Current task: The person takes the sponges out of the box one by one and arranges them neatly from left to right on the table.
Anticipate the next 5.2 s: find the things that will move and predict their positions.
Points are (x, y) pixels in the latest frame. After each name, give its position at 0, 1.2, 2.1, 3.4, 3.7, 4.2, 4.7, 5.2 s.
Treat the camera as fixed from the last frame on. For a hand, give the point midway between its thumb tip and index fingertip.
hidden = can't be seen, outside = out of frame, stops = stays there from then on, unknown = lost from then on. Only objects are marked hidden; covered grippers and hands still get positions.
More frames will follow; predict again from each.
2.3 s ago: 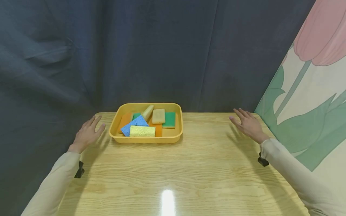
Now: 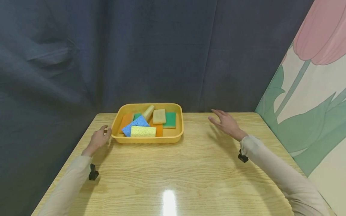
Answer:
left hand: (113, 126) (116, 129) stops
right hand: (215, 114) (198, 116) (184, 118) (158, 126) (157, 127) (154, 128) stops

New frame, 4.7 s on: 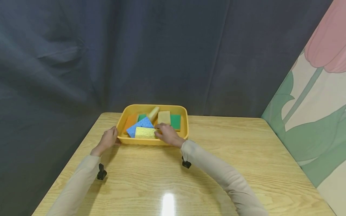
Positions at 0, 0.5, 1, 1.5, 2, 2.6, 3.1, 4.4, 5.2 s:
pale yellow cellulose sponge: (148, 133) (148, 133) (149, 133) (150, 133) (150, 133) (150, 132) (151, 132) (158, 125) (168, 120)
right hand: (158, 130) (158, 132) (159, 133) (159, 130) (159, 130) (160, 129) (161, 127) (169, 122) (179, 118)

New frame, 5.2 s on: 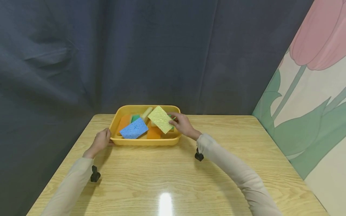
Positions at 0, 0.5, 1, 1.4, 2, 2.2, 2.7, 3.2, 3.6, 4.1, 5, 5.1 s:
pale yellow cellulose sponge: (161, 119) (166, 116) (176, 110) (182, 109) (189, 109) (190, 111) (189, 118) (189, 121) stops
right hand: (171, 118) (177, 115) (187, 110) (192, 108) (198, 108) (199, 111) (198, 117) (197, 120) (195, 124) (195, 127) stops

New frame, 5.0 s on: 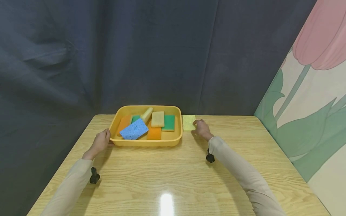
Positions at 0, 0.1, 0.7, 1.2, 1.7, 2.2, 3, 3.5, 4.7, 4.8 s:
right hand: (197, 128) (197, 128) (196, 127) (197, 125) (195, 121) (190, 120) (180, 121) (173, 123) (163, 134) (164, 135)

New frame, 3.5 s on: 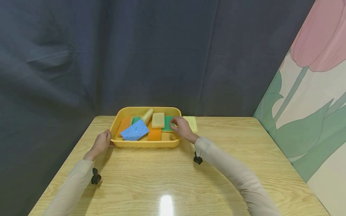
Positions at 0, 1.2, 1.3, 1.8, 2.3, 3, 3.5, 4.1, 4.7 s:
right hand: (173, 124) (164, 135) (164, 136) (164, 138) (164, 138) (164, 138) (163, 134) (162, 130) (163, 128)

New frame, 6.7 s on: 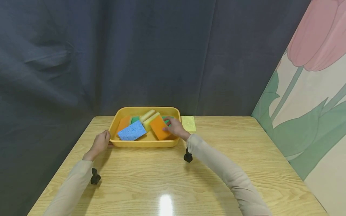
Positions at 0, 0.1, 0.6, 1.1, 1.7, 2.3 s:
orange scouring sponge: (161, 128) (161, 128) (163, 124) (166, 121) (173, 116) (177, 115)
right hand: (167, 125) (167, 124) (171, 120) (173, 117) (181, 114) (186, 112)

